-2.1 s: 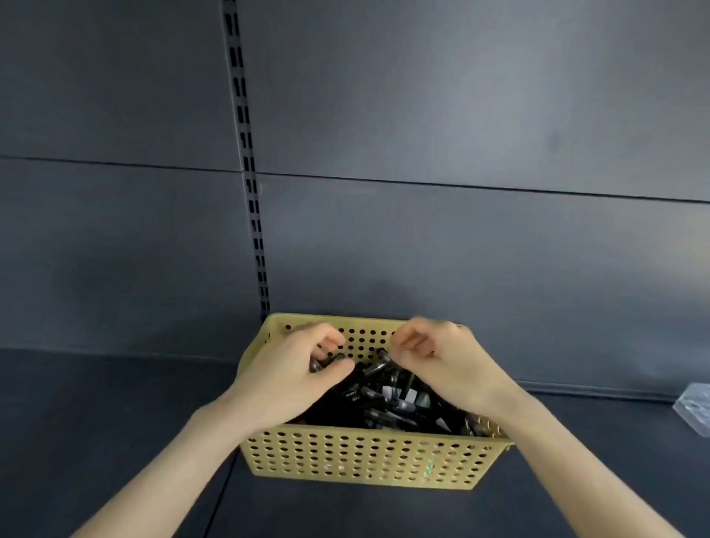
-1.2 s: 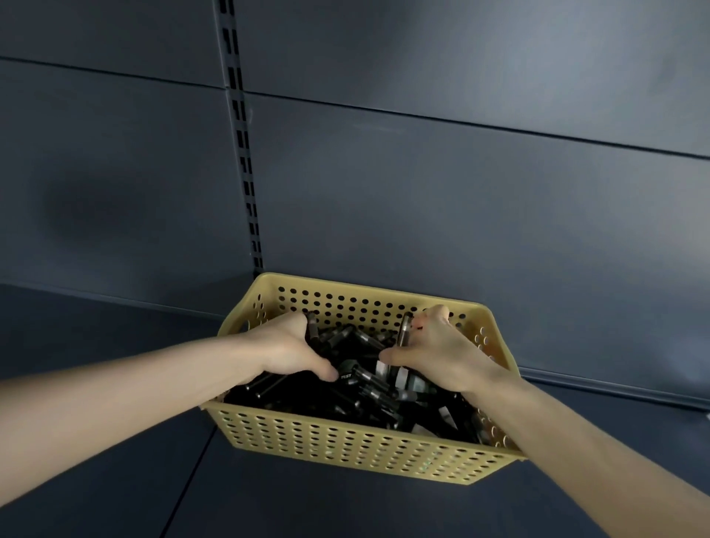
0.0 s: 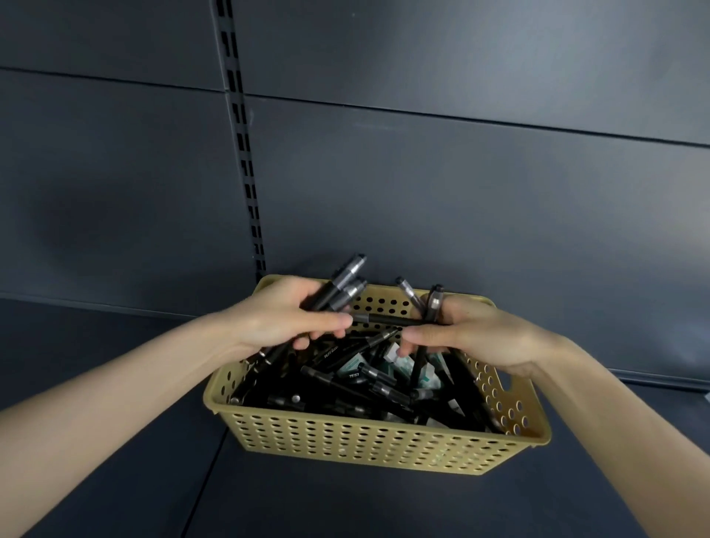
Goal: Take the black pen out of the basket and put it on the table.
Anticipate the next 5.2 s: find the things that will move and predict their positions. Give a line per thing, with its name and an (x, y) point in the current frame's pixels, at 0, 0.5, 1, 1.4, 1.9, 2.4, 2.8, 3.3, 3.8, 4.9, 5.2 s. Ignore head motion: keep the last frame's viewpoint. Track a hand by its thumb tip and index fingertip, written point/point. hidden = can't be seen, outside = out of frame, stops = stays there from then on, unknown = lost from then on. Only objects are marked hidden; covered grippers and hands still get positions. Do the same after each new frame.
bunch of black pens: (317, 306) (312, 288) (318, 359) (331, 365) (337, 346) (327, 314) (363, 285) (703, 490) outside (667, 450) (667, 449)
bunch of black pens: (426, 331) (423, 335) (415, 360) (418, 365) (432, 344) (432, 316) (474, 295) outside outside (684, 449) (674, 444)
left hand: (352, 324)/(348, 319) (350, 291)/(346, 294) (341, 405)/(336, 372) (353, 411)/(347, 388) (360, 379)/(348, 383) (371, 315)/(358, 316) (417, 253)/(399, 278) outside outside outside/(685, 418) outside/(689, 421)
right hand: (400, 334)/(396, 338) (381, 325)/(397, 341) (384, 402)/(400, 389) (386, 404)/(395, 394) (394, 341)/(411, 362) (397, 298)/(408, 310) (453, 255)/(448, 278) outside outside outside outside

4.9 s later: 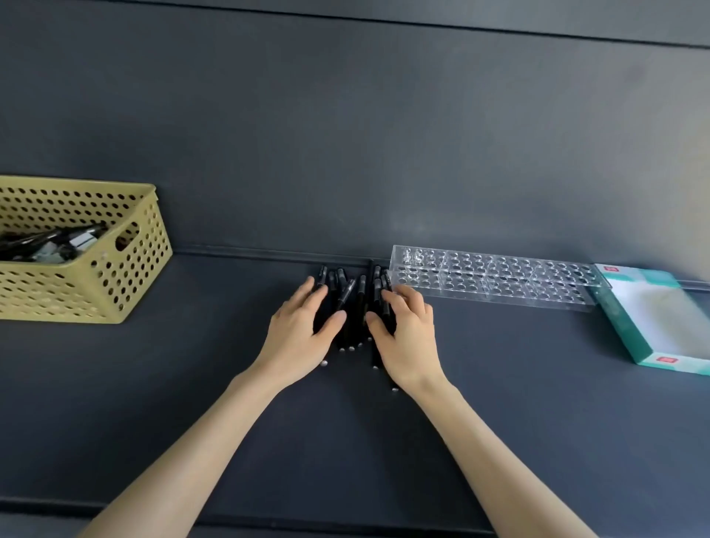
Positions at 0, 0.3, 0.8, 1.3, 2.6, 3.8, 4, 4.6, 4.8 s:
bunch of black pens: (332, 311) (337, 311) (340, 289) stops
bunch of black pens: (375, 316) (371, 313) (382, 287) stops
bunch of black pens: hidden hidden hidden hidden (38, 239) (5, 262) (12, 252) outside outside
left hand: (340, 307)/(324, 277) (341, 312)/(331, 281) (289, 286)/(291, 286) outside (22, 258)/(38, 236) outside outside/(8, 267) outside outside
right hand: (370, 310)/(384, 283) (367, 309)/(377, 282) (354, 277)/(352, 273) (26, 324)/(42, 308) (22, 243)/(60, 242) outside/(44, 277) (2, 262)/(24, 265) outside outside

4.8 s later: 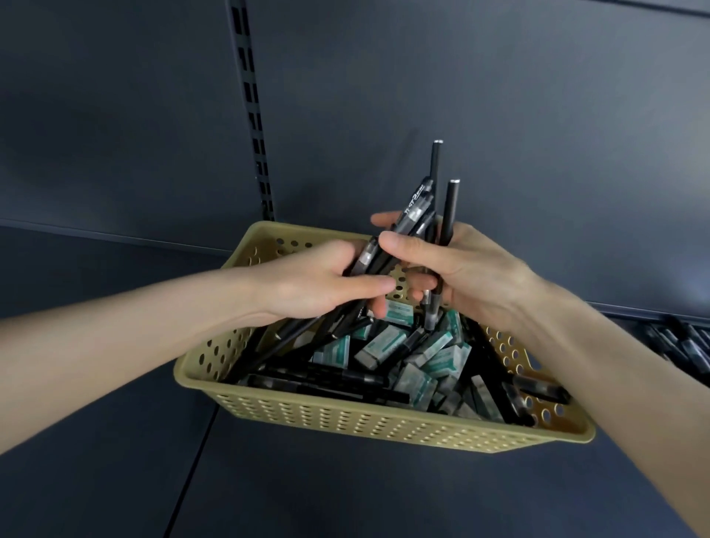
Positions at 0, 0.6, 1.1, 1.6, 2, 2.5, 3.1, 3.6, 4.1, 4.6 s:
bunch of black pens: (405, 244) (436, 255) (420, 266) (427, 277) (425, 285) (429, 294) (440, 264) (600, 276) outside outside
bunch of black pens: (316, 380) (316, 380) (316, 380) (316, 380) (324, 355) (324, 355) (352, 261) (503, 271) outside outside
left hand: (394, 279)/(387, 304) (353, 217)/(351, 232) (363, 204)/(380, 208) (342, 382)/(342, 315) (347, 375)/(334, 324) (337, 383)/(331, 357) (385, 238)/(387, 260) (517, 197)/(530, 239) outside outside
right hand: (383, 243)/(365, 236) (417, 208)/(424, 236) (369, 278)/(373, 273) (389, 268)/(402, 295) (380, 283)/(404, 293) (377, 294)/(401, 295) (392, 250)/(414, 277) (535, 196)/(548, 257) outside outside

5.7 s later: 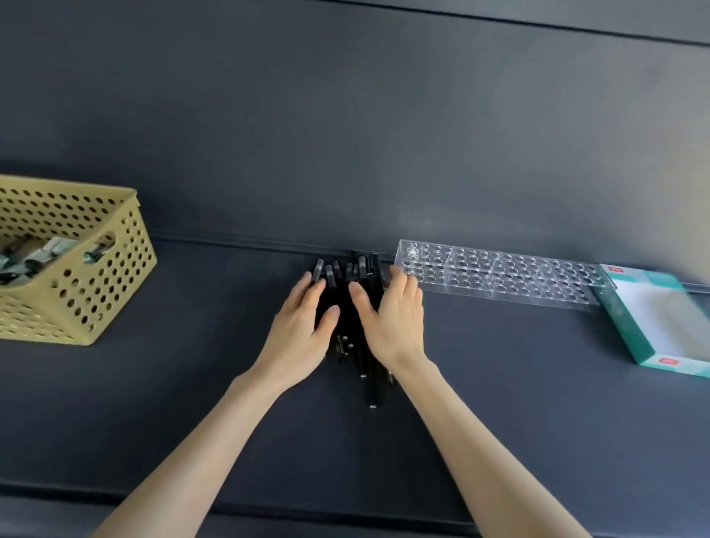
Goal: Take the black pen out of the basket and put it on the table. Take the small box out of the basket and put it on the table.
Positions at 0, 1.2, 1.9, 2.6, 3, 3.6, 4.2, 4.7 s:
bunch of black pens: (372, 322) (384, 299) stops
bunch of black pens: (332, 314) (332, 288) stops
handful of small teal and white boxes: hidden hidden hidden outside outside (2, 260) outside outside
handful of small teal and white boxes: hidden hidden hidden (53, 246) (53, 246) (53, 246) (44, 256) (35, 264)
left hand: (335, 302)/(322, 271) (307, 290)/(307, 282) outside outside/(6, 236) outside/(19, 261) (9, 265)/(23, 253) outside/(11, 257) outside
right hand: (353, 282)/(390, 263) (358, 288)/(356, 274) outside outside/(12, 233) (28, 265)/(56, 262) (27, 256)/(40, 237) (9, 239)/(14, 235) outside

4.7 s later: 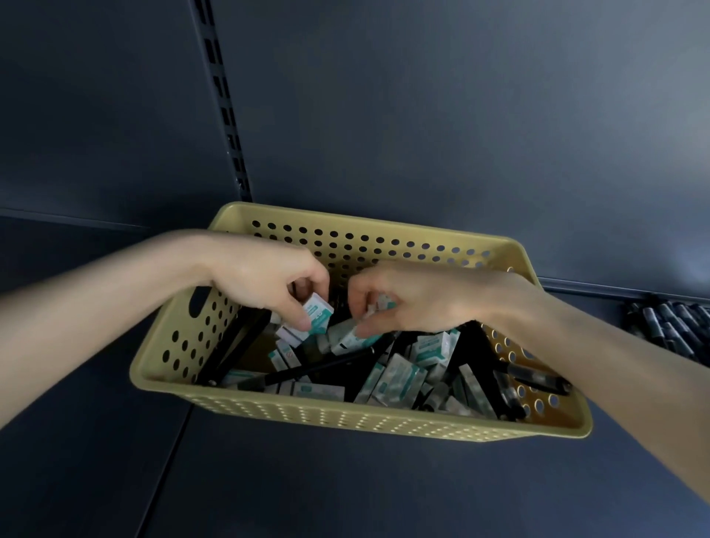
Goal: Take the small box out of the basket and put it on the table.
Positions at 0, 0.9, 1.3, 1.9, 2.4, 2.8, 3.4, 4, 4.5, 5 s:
handful of small teal and white boxes: (308, 318) (304, 332) (307, 338) (315, 317) (347, 270) (553, 294) outside outside outside outside
handful of small teal and white boxes: (366, 325) (394, 309) (387, 317) (384, 291) (413, 269) (644, 291) outside outside outside outside
left hand: (316, 330)/(328, 317) (312, 342)/(314, 333) (316, 344)/(325, 333) (327, 323)/(336, 314) (366, 262)/(374, 257) (573, 275)/(592, 263) outside outside outside outside
right hand: (350, 329)/(353, 320) (388, 312)/(377, 294) (380, 323)/(370, 304) (377, 300)/(371, 282) (400, 264)/(388, 260) (654, 283)/(622, 286) outside outside outside outside

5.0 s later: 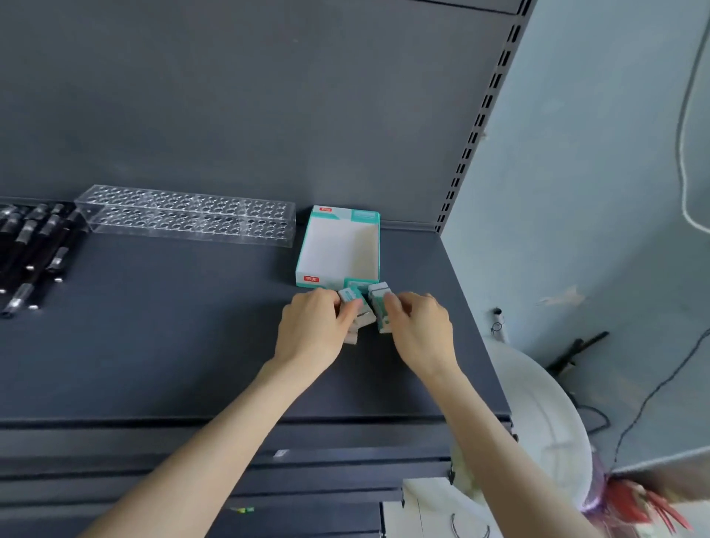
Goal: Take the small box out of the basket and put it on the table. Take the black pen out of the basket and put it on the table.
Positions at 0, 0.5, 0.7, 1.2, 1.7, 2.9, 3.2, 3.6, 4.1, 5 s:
left hand: (358, 294)/(346, 313) (351, 294)/(349, 295) (290, 278)/(291, 265) outside outside outside outside outside outside outside
right hand: (392, 293)/(392, 320) (397, 286)/(394, 286) (351, 263)/(352, 246) outside outside outside outside outside outside outside

